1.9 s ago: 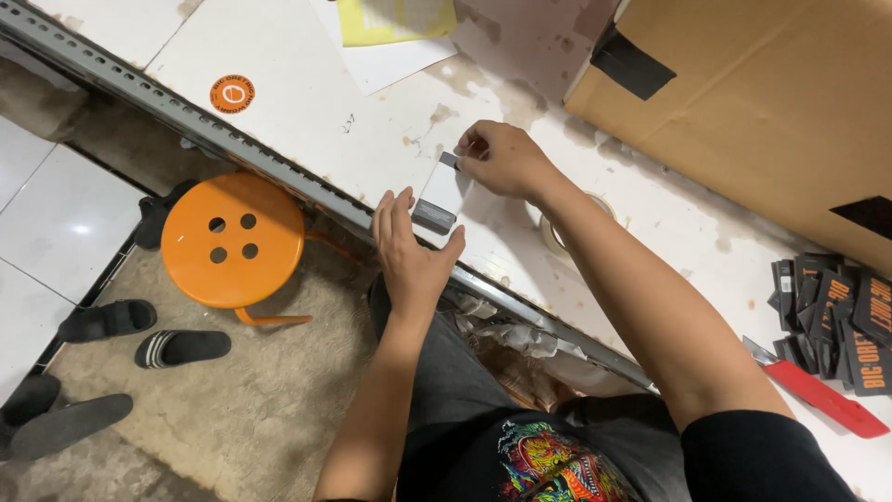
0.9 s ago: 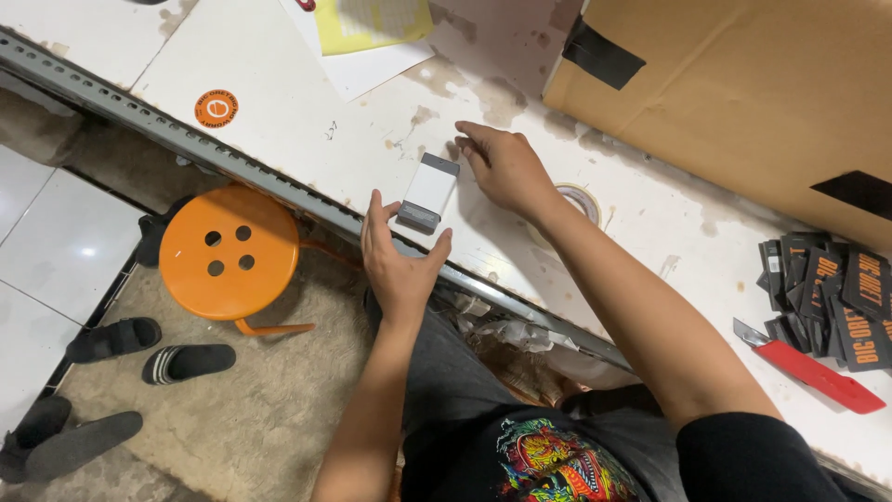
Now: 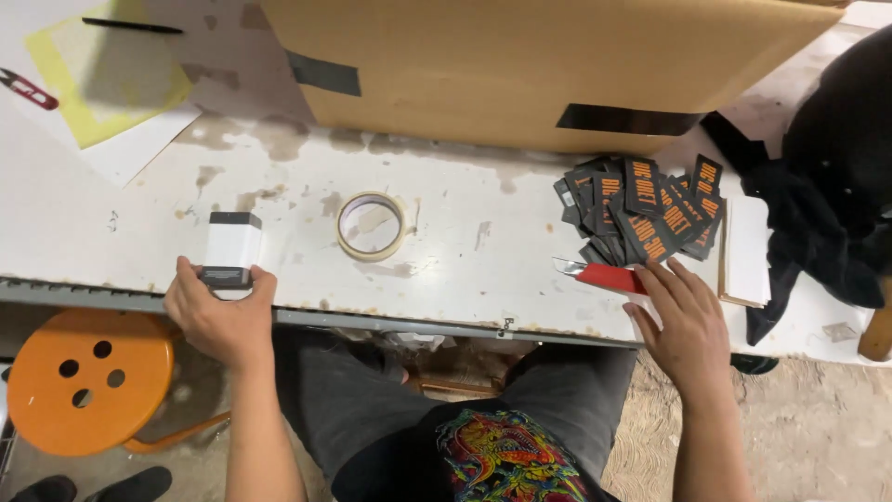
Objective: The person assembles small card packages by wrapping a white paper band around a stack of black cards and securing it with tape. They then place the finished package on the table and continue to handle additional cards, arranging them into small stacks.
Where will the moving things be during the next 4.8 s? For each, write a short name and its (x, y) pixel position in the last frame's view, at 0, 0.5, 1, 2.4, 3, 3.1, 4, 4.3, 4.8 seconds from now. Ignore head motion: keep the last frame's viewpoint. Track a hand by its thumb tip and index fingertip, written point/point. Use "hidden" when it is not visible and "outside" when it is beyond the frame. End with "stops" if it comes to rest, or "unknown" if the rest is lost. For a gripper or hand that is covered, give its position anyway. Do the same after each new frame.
red utility knife: (610, 278) (620, 282) (788, 260) (774, 265) stops
roll of masking tape: (371, 226) (371, 226) (371, 226) (544, 275) (773, 290) (858, 304) (817, 292) stops
black card with orange print: (645, 237) (645, 237) (645, 237) (645, 237) (645, 237) (645, 237) (652, 266) (515, 299) (541, 296)
left hand: (249, 273)/(182, 260) (264, 266)/(167, 262) (380, 260)/(355, 236) (565, 301)/(556, 288) (580, 312)/(587, 297) (520, 286)/(523, 273) (507, 308)/(511, 290) (538, 280)/(564, 270) (542, 307)/(540, 283)
right hand: (629, 302)/(639, 271) (636, 299)/(641, 273) (795, 295)/(780, 281) (810, 273)/(835, 273) (745, 310)/(756, 320) (801, 299)/(832, 304) (666, 277)/(663, 268) (539, 310)/(529, 306) (572, 277)/(565, 275)

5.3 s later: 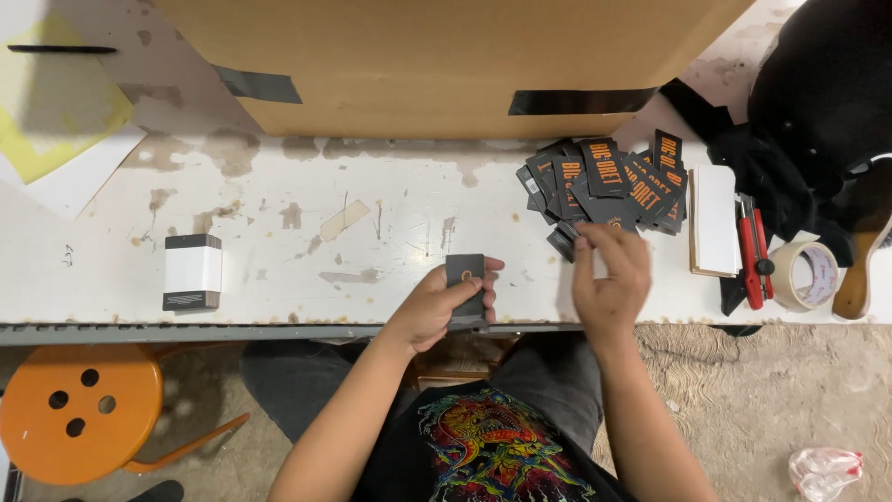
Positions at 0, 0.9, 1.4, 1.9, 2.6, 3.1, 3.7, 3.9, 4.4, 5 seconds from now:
black card with orange print: (466, 289) (438, 277) (436, 273) (387, 259) (394, 264) stops
black card with orange print: (610, 218) (549, 260) (461, 266) (458, 275) (444, 264) stops
black card with orange print: hidden (601, 219) (601, 219) (601, 219) (601, 219) (601, 219) (601, 219) (606, 219) (522, 315) (470, 315)
left hand: (483, 285)/(500, 272) (426, 256)/(472, 237) (447, 270)/(458, 255) (373, 247)/(368, 219) (390, 300)/(368, 219) (390, 305)/(371, 230) (396, 317)/(369, 224) (389, 305)/(371, 230) (477, 320)/(482, 285) (466, 343)/(466, 317)
right hand: (589, 237)/(578, 230) (551, 288)/(561, 262) (476, 283)/(469, 257) (464, 284)/(462, 245) (445, 299)/(441, 264) (444, 299)/(440, 265) (519, 247)/(538, 218) (592, 249)/(614, 237) (539, 272)/(527, 268) (469, 352)/(484, 315)

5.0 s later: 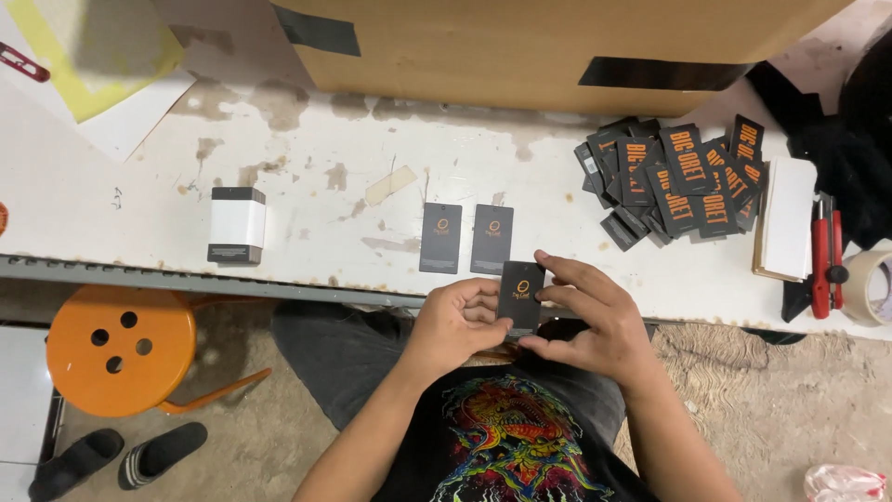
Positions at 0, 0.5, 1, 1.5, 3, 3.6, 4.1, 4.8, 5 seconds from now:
black card with orange print: (520, 296) (508, 313) (490, 326) (446, 238) stops
black card with orange print: hidden hidden hidden hidden hidden (708, 199) (681, 192) (469, 318) (487, 347)
left hand: (511, 323)/(512, 297) (508, 327)/(510, 309) (481, 300)/(492, 319) (402, 270)/(399, 250) (411, 267)/(420, 250) (412, 260)/(417, 246) (407, 256)/(414, 242) (461, 302)/(502, 313) (464, 322)/(483, 299)
right hand: (517, 334)/(537, 297) (514, 353)/(517, 324) (496, 360)/(502, 321) (455, 279)/(453, 239) (441, 276)/(450, 240) (682, 200)/(707, 167) (705, 225)/(704, 215) (539, 333)/(527, 320) (480, 392)/(476, 297)

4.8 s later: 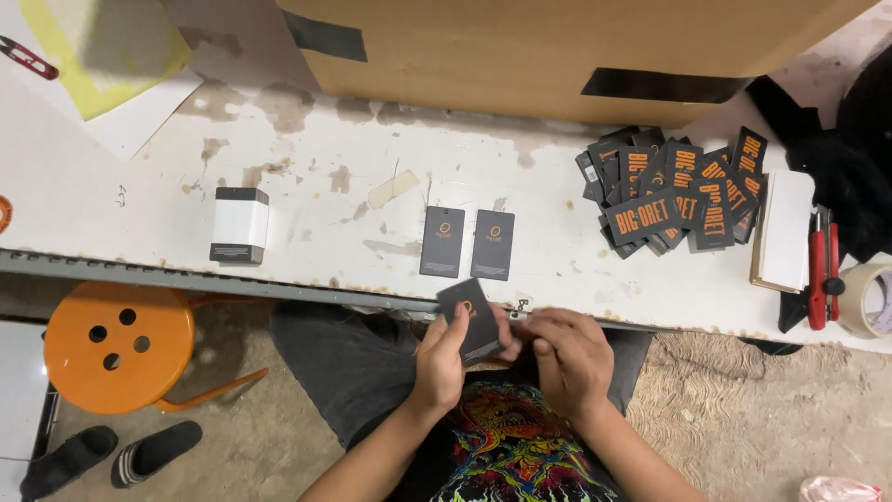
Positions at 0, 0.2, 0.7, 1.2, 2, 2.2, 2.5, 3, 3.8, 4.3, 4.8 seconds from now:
black card with orange print: (470, 319) (487, 349) (478, 329) (505, 283) (441, 241) stops
left hand: (462, 303)/(502, 316) (464, 324)/(483, 301) (494, 311)/(507, 342) (488, 341)/(502, 339) (410, 252)/(415, 246) (411, 253)/(417, 249) (412, 252)/(420, 252) (414, 254)/(422, 253) stops
right hand: (539, 336)/(527, 323) (479, 393)/(477, 298) (484, 377)/(481, 318) (497, 325)/(514, 277) (447, 279)/(448, 232) (446, 279)/(447, 232) (444, 280)/(446, 233) (444, 280)/(445, 231) (461, 245)/(464, 245) (466, 247)/(467, 249) (466, 248)/(463, 242)

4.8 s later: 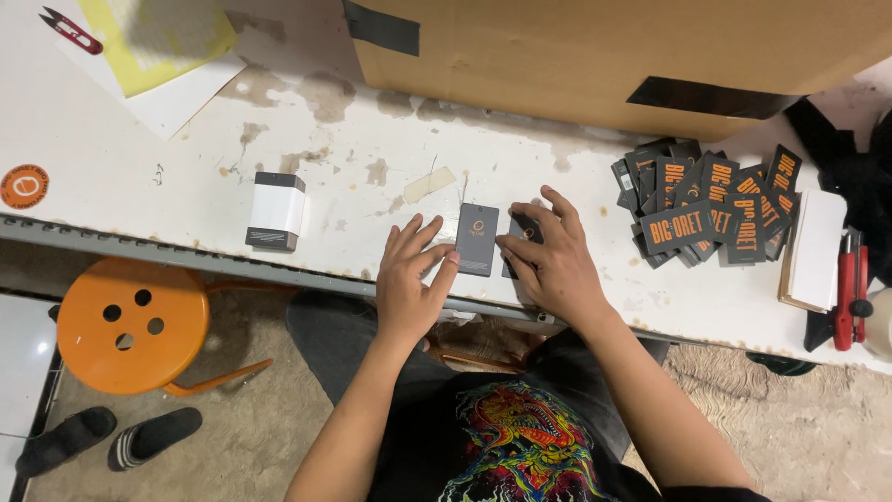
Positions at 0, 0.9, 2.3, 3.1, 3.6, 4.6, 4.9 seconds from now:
black card with orange print: (677, 227) (683, 263) (512, 271) (476, 241) stops
black card with orange print: hidden (705, 220) (705, 220) (705, 220) (705, 220) (552, 308) (537, 307)
left hand: (456, 255)/(458, 249) (450, 251)/(450, 234) (473, 308)/(487, 299) (449, 250)/(454, 242) (452, 251)/(456, 245) (542, 322)/(549, 315) (527, 315)/(534, 315)
right hand: (503, 248)/(499, 242) (713, 289)/(712, 283) (512, 308)/(525, 266) (485, 278)/(490, 239) (530, 251)/(549, 212) (578, 277)/(577, 269) (537, 350)/(553, 294)

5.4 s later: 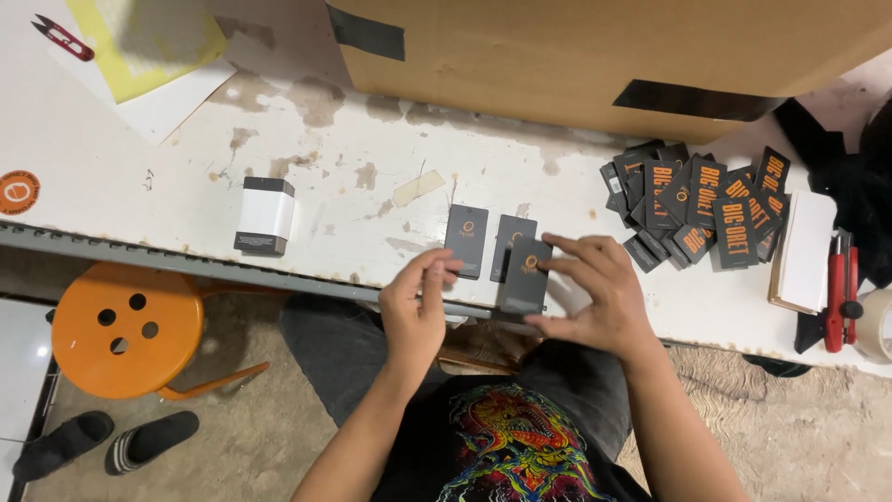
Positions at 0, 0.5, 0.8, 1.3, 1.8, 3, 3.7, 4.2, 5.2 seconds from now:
black card with orange print: (525, 278) (512, 251) (514, 250) (514, 251) (514, 251) (514, 251) hidden hidden hidden
black card with orange print: hidden hidden hidden hidden (677, 220) (524, 318) (513, 250) stops
left hand: (435, 263)/(452, 252) (441, 261)/(441, 249) (443, 263)/(443, 252) (443, 263)/(445, 254) (443, 262)/(445, 254) (512, 326)/(517, 341) (498, 313)/(490, 287) (497, 311)/(490, 283) (505, 320)/(505, 305)
right hand: (520, 317)/(540, 268) (510, 285)/(523, 241) (510, 287)/(524, 243) (639, 246)/(683, 197) (660, 252)/(665, 234) (526, 366)/(532, 310) (514, 288)/(523, 241) (519, 293)/(527, 235) (645, 238)/(648, 235)

